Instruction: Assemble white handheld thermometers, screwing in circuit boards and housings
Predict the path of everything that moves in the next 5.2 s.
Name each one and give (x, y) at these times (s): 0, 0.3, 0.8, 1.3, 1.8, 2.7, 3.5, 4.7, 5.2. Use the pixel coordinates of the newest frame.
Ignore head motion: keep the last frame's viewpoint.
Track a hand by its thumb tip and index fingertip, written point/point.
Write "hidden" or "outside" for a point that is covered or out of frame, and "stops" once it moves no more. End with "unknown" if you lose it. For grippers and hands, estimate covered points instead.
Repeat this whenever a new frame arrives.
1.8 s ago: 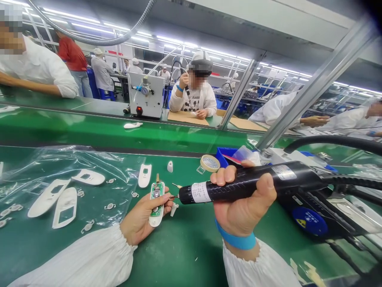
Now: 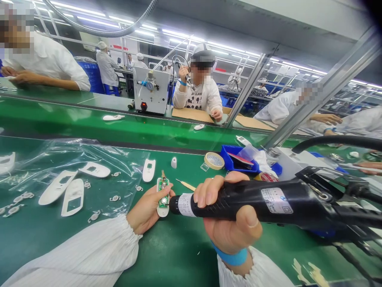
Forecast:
black electric screwdriver: (248, 201) (241, 203) (235, 213) (262, 221) (375, 280) (290, 235) stops
white thermometer body with circuit board: (163, 196) (163, 197) (163, 195) (161, 193) (163, 194) (159, 196) (165, 207) (166, 195) (168, 195)
small white probe tip piece: (177, 204) (177, 204) (177, 204) (177, 204) (177, 204) (177, 204) (184, 180) (181, 188) (182, 189)
left hand: (172, 185)/(175, 189) (173, 185)/(176, 189) (173, 186)/(174, 191) (171, 184)/(173, 183) (173, 187)/(175, 182) (170, 182)/(171, 184) (178, 189)/(181, 192) (176, 194)/(179, 190) (175, 196)/(180, 190)
right hand: (248, 204)/(228, 181) (237, 208)/(222, 188) (229, 232)/(221, 199) (260, 233)/(246, 197) (333, 269)/(347, 247) (192, 210)/(178, 206) (186, 179)/(180, 179) (179, 187)/(179, 188) (181, 189)/(180, 189)

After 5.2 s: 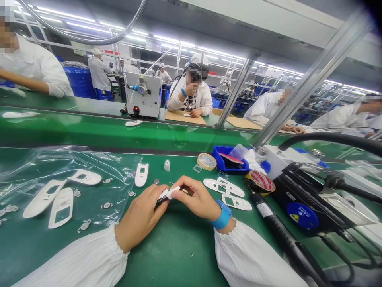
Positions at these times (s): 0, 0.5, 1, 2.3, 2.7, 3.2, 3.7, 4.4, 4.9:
white thermometer body with circuit board: (160, 199) (162, 200) (162, 202) (152, 196) (125, 175) (137, 180) (148, 181) (155, 188) (155, 191)
small white probe tip piece: (173, 192) (175, 195) (174, 191) (159, 172) (122, 153) (137, 159) (137, 165) (147, 172) (147, 173)
white thermometer cover with window: (141, 175) (141, 175) (141, 175) (141, 175) (139, 177) (166, 188) (166, 213) (169, 218) (169, 218)
left hand: (167, 199)/(172, 193) (168, 202)/(173, 190) (171, 202)/(175, 189) (156, 176)/(163, 181) (123, 157)/(132, 159) (135, 164)/(142, 162) (144, 168)/(146, 169) (155, 177)/(156, 174) (156, 178)/(157, 174)
right hand: (172, 192)/(172, 192) (174, 196)/(174, 196) (171, 192)/(173, 193) (172, 180)/(166, 178) (135, 184)/(138, 171) (178, 178)/(176, 183) (173, 216)/(170, 208) (160, 198)/(159, 194) (160, 201)/(158, 192)

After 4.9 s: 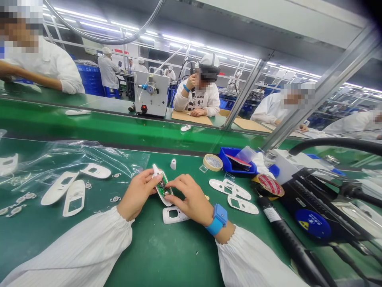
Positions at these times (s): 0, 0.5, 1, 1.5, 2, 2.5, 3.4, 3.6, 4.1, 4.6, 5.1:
white thermometer body with circuit board: (162, 187) (164, 191) (165, 189) (165, 190) (166, 190) (166, 189) (160, 181) (160, 179) (167, 185) (167, 186) (170, 188)
small white probe tip piece: (155, 169) (159, 171) (157, 169) (157, 170) (159, 170) (158, 169) (148, 166) (147, 166) (157, 171) stops
white thermometer cover with window: (175, 214) (175, 214) (175, 214) (175, 214) (175, 214) (175, 214) (176, 213) (178, 217) (170, 182) (168, 183) (171, 184)
left hand: (164, 175)/(165, 172) (167, 176)/(168, 174) (166, 174)/(167, 174) (166, 174)/(167, 175) (167, 176)/(168, 172) (166, 175)/(167, 172) (159, 169)/(157, 167) (159, 170)/(160, 166) (165, 185)/(169, 170) (170, 183)/(169, 172) (168, 180)/(169, 172)
right hand: (167, 197)/(165, 189) (167, 204)/(169, 195) (169, 202)/(170, 191) (169, 201)/(171, 196) (171, 190)/(170, 186) (169, 194)/(168, 184) (171, 218)/(175, 208) (173, 225)/(177, 220) (167, 186)/(169, 186) (168, 189)/(167, 189) (173, 185)/(169, 183)

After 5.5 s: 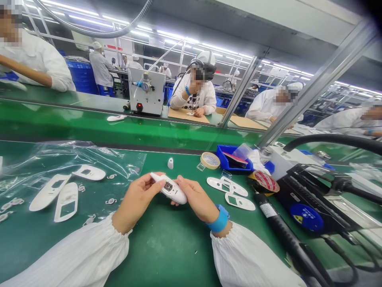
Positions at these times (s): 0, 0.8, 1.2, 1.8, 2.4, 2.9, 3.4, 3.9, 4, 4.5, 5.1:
white thermometer body with circuit board: (170, 191) (169, 189) (170, 183) (170, 189) (170, 190) (168, 194) (166, 196) (166, 195) (167, 193) (163, 202) (154, 213)
small white probe tip piece: (153, 175) (153, 174) (154, 178) hidden hidden hidden hidden hidden hidden (157, 177) (166, 184)
white thermometer cover with window: (171, 189) (170, 187) (172, 184) (171, 188) (171, 189) (169, 192) (167, 194) (167, 194) (168, 192) (163, 202) (153, 212)
left hand: (165, 179)/(167, 176) (163, 178)/(165, 173) (167, 183)/(167, 174) (169, 190)/(172, 183) (169, 191)/(169, 187) (167, 193)/(168, 188) (166, 196)/(169, 191) (166, 194)/(168, 191) (167, 192)/(167, 187) (160, 178)/(168, 178) (163, 180)/(171, 198)
right hand: (177, 177)/(167, 189) (174, 184)/(163, 181) (176, 184)/(171, 178) (173, 188)/(171, 184) (171, 188)/(169, 186) (169, 193)/(166, 190) (167, 194)/(164, 194) (166, 194)/(165, 194) (168, 192)/(166, 191) (166, 191)/(165, 181) (163, 193)/(159, 199)

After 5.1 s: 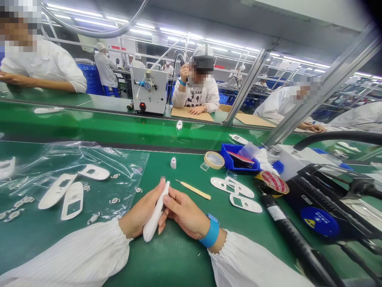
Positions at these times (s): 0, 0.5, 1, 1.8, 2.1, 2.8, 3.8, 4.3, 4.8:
white thermometer body with circuit board: (156, 214) (155, 215) (155, 214) (165, 184) (163, 187) (165, 185) (163, 201) (165, 204) (172, 184)
white thermometer cover with window: (155, 213) (154, 214) (154, 214) (165, 186) (164, 189) (166, 186) (164, 202) (165, 204) (173, 186)
left hand: (165, 180)/(173, 199) (167, 183)/(169, 205) (169, 181)/(169, 202) (159, 180)/(160, 176) (161, 190)/(167, 182) (164, 189)/(167, 180) (182, 207)/(179, 201) (180, 203)/(175, 206) (170, 190)/(172, 182)
right hand: (165, 195)/(161, 199) (164, 198)/(165, 204) (162, 197)/(162, 200) (172, 188)/(170, 179) (173, 191)/(169, 181) (175, 187)/(175, 175) (168, 200)/(158, 194) (166, 202)/(158, 199) (185, 178)/(179, 174)

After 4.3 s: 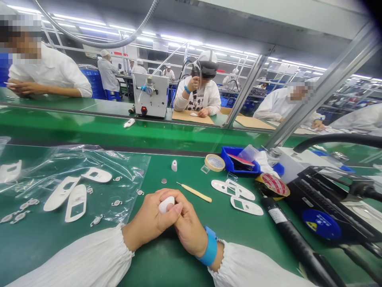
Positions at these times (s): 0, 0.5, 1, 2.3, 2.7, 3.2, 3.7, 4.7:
white thermometer body with circuit board: (166, 206) (173, 187) (169, 187) (169, 189) (169, 189) (169, 184) (168, 197) (175, 188)
white thermometer cover with window: (167, 206) (174, 188) (170, 189) (169, 190) (169, 190) (169, 185) (169, 197) (176, 188)
left hand: (181, 204)/(176, 208) (171, 192)/(173, 184) (166, 191)/(167, 182) (167, 191)/(167, 183) (166, 190)/(168, 184) (163, 187)/(165, 178) (170, 202)/(175, 198) (171, 182)/(179, 185)
right hand: (168, 203)/(160, 200) (186, 181)/(180, 176) (176, 189)/(173, 182) (173, 192)/(170, 187) (175, 193)/(169, 186) (178, 189)/(176, 177) (173, 197)/(165, 187) (178, 203)/(179, 186)

